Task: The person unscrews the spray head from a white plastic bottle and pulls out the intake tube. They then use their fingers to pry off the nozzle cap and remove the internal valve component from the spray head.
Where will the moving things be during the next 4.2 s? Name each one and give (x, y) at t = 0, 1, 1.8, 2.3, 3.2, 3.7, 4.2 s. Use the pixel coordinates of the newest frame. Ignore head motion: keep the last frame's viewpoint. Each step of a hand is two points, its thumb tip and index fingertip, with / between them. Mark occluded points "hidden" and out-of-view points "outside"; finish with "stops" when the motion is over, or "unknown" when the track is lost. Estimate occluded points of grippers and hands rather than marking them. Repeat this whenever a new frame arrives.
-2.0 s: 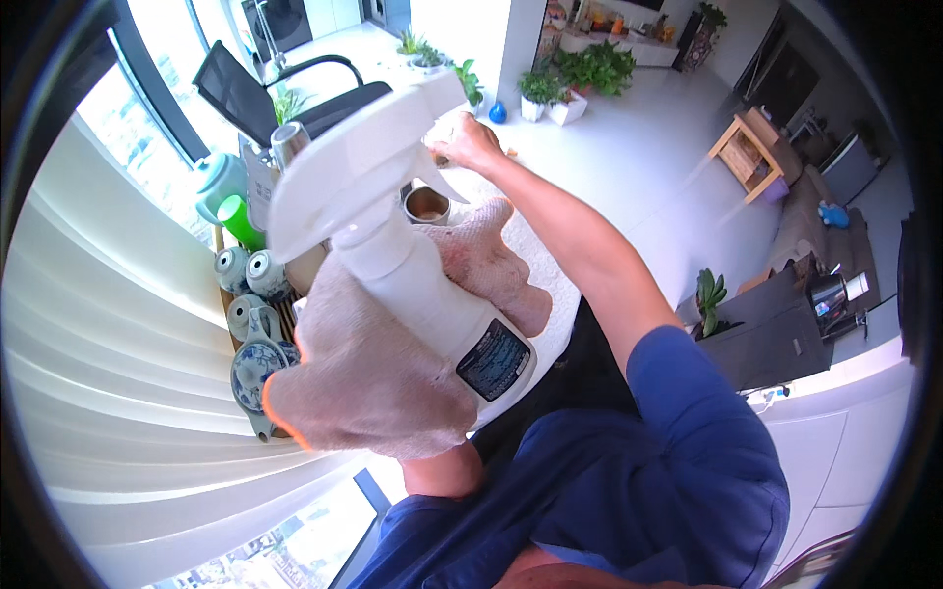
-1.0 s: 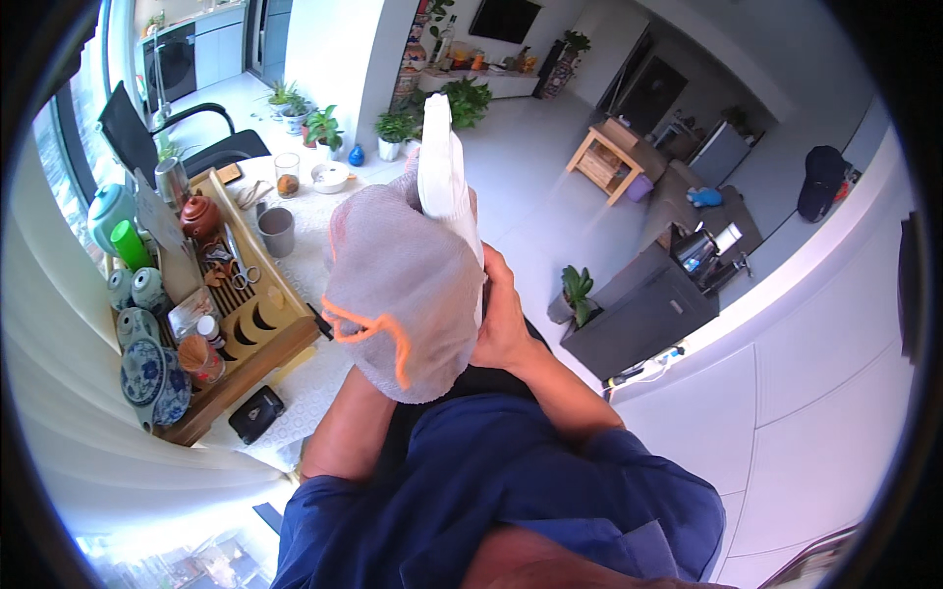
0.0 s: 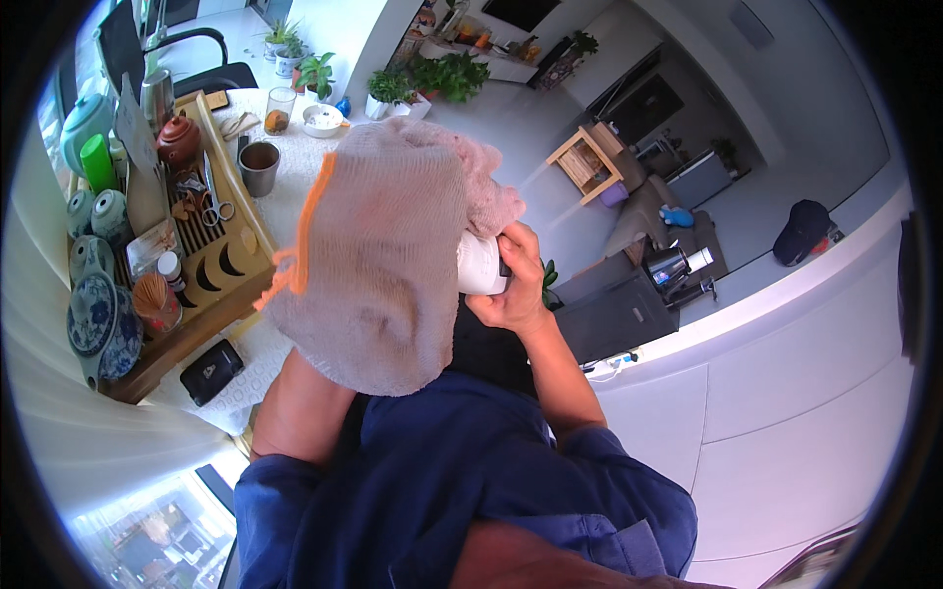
white plastic bottle with dark label: (479, 265) (478, 258) (464, 254) (477, 226) (467, 216) (434, 246) (419, 215)
white trigger spray head with tube: (472, 166) (454, 189) (468, 219) (428, 224) (426, 210) (425, 159) (393, 112)
gray cloth with orange trim: (383, 250) (387, 245) (378, 245) (372, 244) (381, 222) (352, 229) (320, 227)
left hand: (429, 241)/(389, 162) (456, 213)/(422, 134) (447, 207)/(410, 129) (447, 203)/(407, 127) (431, 195)/(398, 119) (413, 197)/(381, 123) (376, 190)/(350, 123)
right hand: (473, 277)/(503, 242) (471, 276)/(496, 230) (454, 266)/(464, 220) (474, 230)/(504, 192) (460, 235)/(480, 192) (441, 292)/(421, 221) (420, 270)/(426, 207)

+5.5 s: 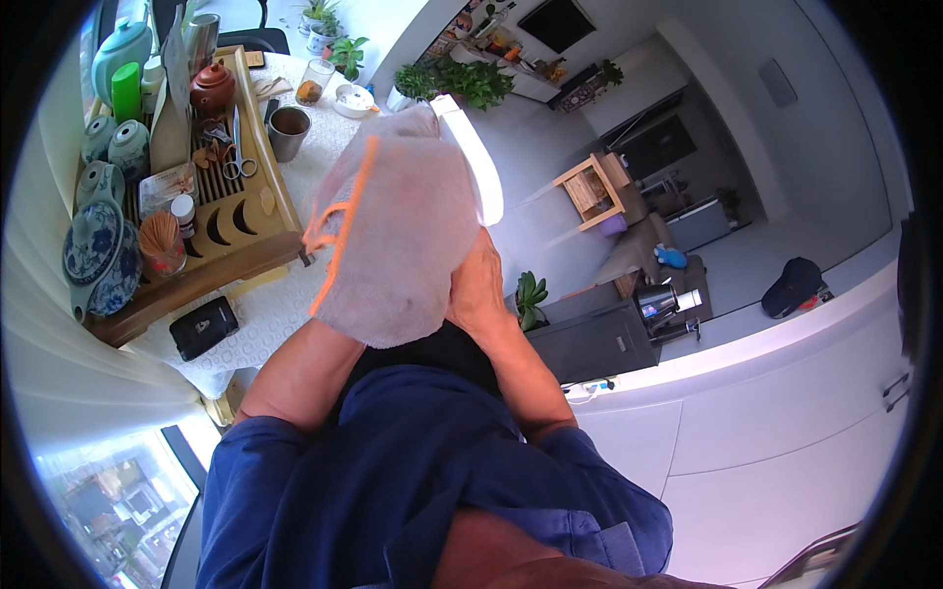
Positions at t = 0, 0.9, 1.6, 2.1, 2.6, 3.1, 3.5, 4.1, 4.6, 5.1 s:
white plastic bottle with dark label: hidden (476, 230) (455, 228) (530, 142) (548, 128) (530, 131) (512, 82) (502, 132) (529, 213) (497, 244)
white trigger spray head with tube: (471, 159) (523, 84) (480, 90) hidden hidden hidden outside outside (607, 119) (563, 132)
gray cloth with orange trim: (395, 228) (386, 197) (379, 201) (409, 218) (393, 220) (407, 219) (334, 220) (376, 223) (424, 210) (399, 254)
left hand: (459, 201)/(461, 167) (480, 193)/(484, 143) (476, 204)/(479, 144) (485, 198)/(476, 144) (497, 196)/(480, 164) (515, 207)/(499, 178) (386, 222)/(382, 177) (453, 208)/(454, 150) (475, 227)/(471, 184) (440, 276)/(445, 247)
right hand: (418, 262)/(451, 212) (481, 271)/(460, 201) (453, 270)/(452, 196) (548, 149)/(533, 118) (609, 135)/(551, 95) (582, 125)/(521, 79) (542, 111)/(529, 77) (485, 164)/(549, 102) (529, 217)/(543, 188) (508, 259)/(496, 216)

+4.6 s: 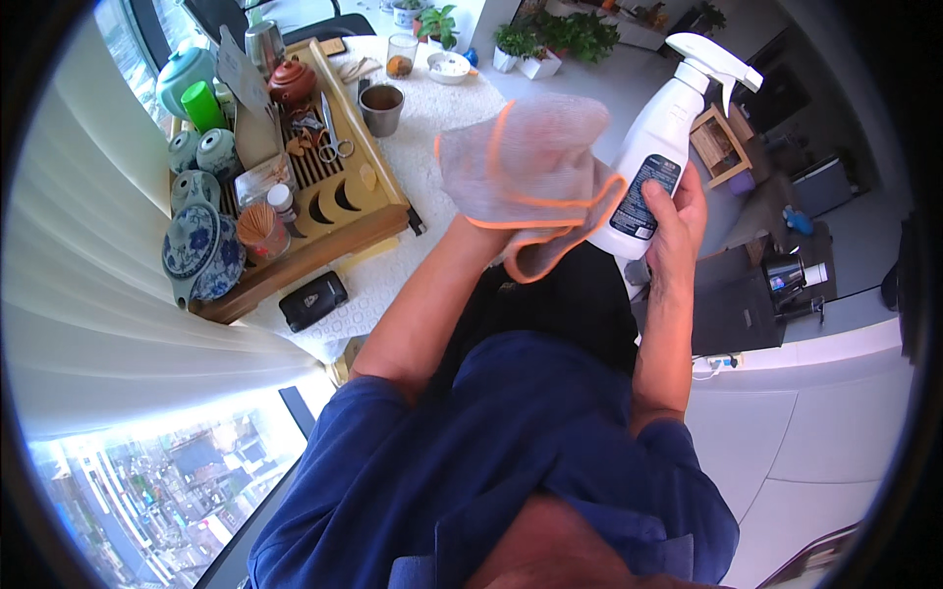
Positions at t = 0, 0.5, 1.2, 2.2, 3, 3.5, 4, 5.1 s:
white plastic bottle with dark label: (645, 174) (613, 209) (630, 178) (616, 141) (641, 179) (654, 187) (635, 207) (630, 207)
white trigger spray head with tube: (712, 62) (668, 80) (690, 90) (690, 89) (727, 124) (736, 127) (726, 127) (728, 126)
gray cloth with orange trim: (528, 177) (511, 223) (533, 161) (460, 133) stops
left hand: (586, 191)/(576, 144) (555, 244)/(559, 213) (552, 147)/(544, 129) (653, 158)/(630, 108) (674, 196)/(655, 145) (678, 208)/(667, 163) (691, 208)/(669, 172) (685, 206)/(671, 181)
right hand: (645, 178)/(657, 144) (624, 226)/(611, 177) (637, 182)/(632, 148) (682, 185)/(683, 111) (700, 161)/(689, 97) (753, 190)/(699, 102) (732, 186)/(684, 81) (740, 176)/(684, 63)

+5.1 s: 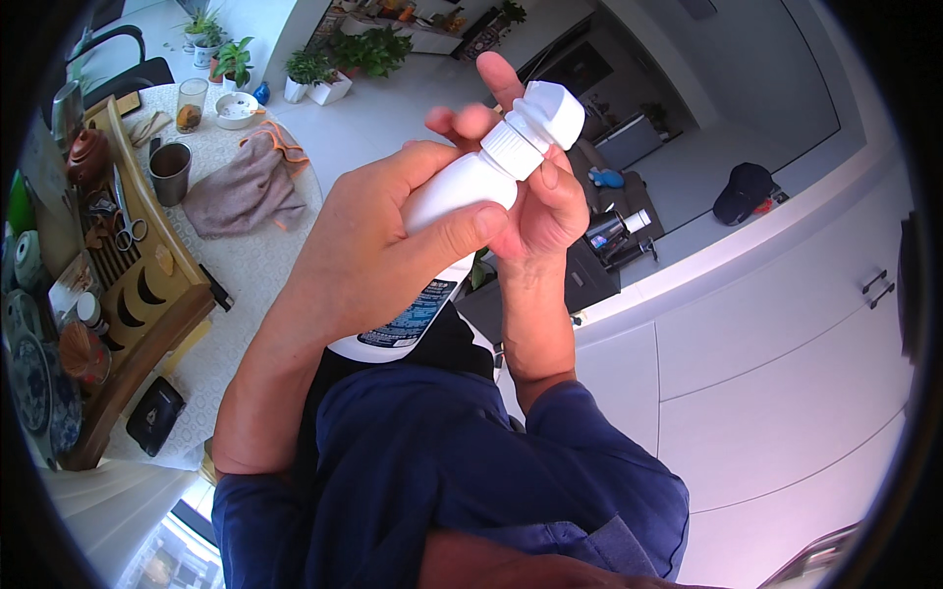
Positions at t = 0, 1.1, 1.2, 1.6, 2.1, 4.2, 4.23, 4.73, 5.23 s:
white plastic bottle with dark label: (438, 228) (438, 233) (436, 235) (423, 230) (420, 212) (400, 191) (399, 190) (406, 189) (412, 195)
white trigger spray head with tube: (539, 122) (550, 132) (554, 114) (657, 50) (632, 61) (707, 42) (707, 41) (712, 40) (618, 42)
left hand: (499, 215)/(478, 190) (501, 221)/(480, 198) (502, 219)/(481, 198) (473, 224)/(468, 196) (461, 232)/(458, 172) (448, 206)/(444, 150) (446, 207)/(442, 147) (449, 212)/(447, 152) (449, 226)/(447, 165)
right hand: (558, 170)/(489, 64) (562, 163)/(517, 60) (578, 156)/(515, 57) (684, 83)/(633, 10) (733, 70)/outside (777, 52)/(742, 4) (775, 51)/(741, 2) (799, 67)/outside unknown

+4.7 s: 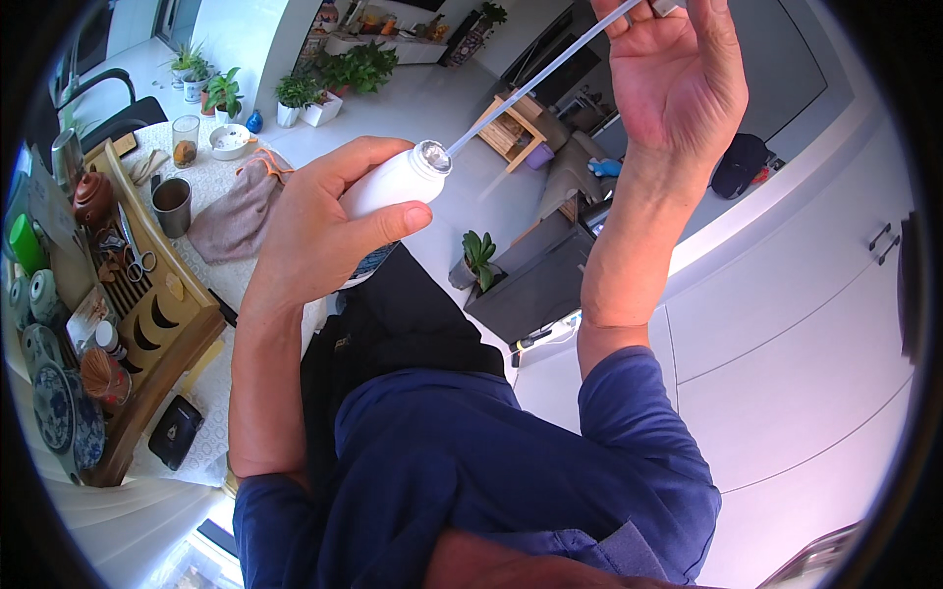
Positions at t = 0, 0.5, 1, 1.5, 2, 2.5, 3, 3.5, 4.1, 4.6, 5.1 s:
white trigger spray head with tube: (651, 4) (521, 27) (486, 30) (463, 7) outside outside outside outside outside outside outside
left hand: (424, 215)/(419, 159) (427, 228)/(420, 171) (433, 227)/(423, 177) (426, 225)/(421, 174) (418, 214)/(412, 162) (427, 221)/(417, 175) (427, 207)/(414, 168) (422, 201)/(411, 157) stops

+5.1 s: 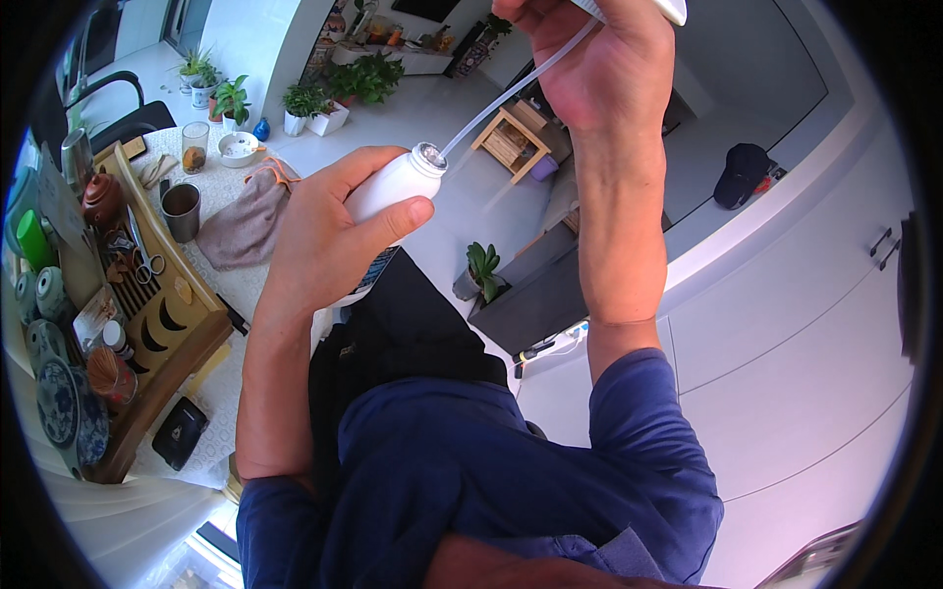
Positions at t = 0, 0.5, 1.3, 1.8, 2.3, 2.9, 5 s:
white plastic bottle with dark label: (382, 199) (381, 197) hidden hidden (382, 202) (384, 211) (381, 228)
white trigger spray head with tube: (641, 9) (674, 9) (632, 10) (725, 8) (730, 8) outside hidden

